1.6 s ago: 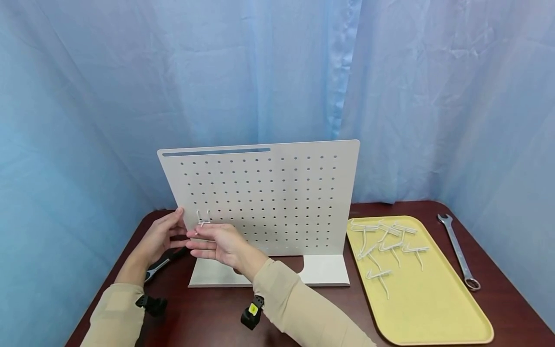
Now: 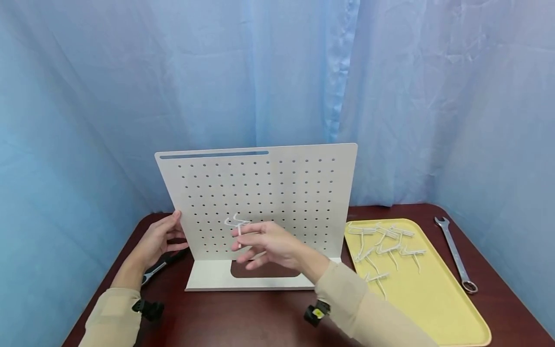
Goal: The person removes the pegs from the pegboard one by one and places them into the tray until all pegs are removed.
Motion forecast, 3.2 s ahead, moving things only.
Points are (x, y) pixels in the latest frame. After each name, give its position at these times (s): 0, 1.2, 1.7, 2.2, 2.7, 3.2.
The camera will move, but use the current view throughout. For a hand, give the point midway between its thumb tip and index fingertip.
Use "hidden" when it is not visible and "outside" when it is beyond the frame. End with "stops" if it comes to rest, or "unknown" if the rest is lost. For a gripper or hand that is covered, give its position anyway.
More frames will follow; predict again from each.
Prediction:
white pegboard hook: (238, 225) (385, 238) (400, 265) (398, 270) stops
right hand: (240, 236) (387, 247) (404, 275) (407, 280) (411, 283) (411, 281)

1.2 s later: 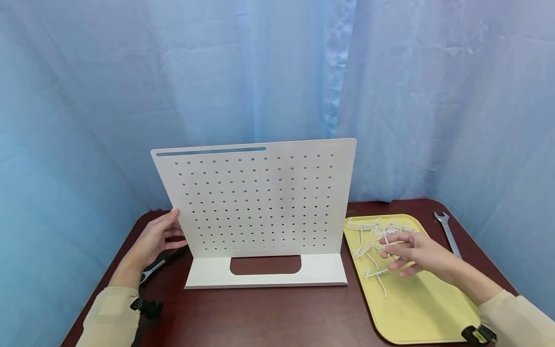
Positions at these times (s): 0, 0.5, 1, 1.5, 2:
white pegboard hook: (384, 234) (400, 261) (398, 266) stops
right hand: (387, 244) (404, 271) (406, 276) (410, 278) (411, 277)

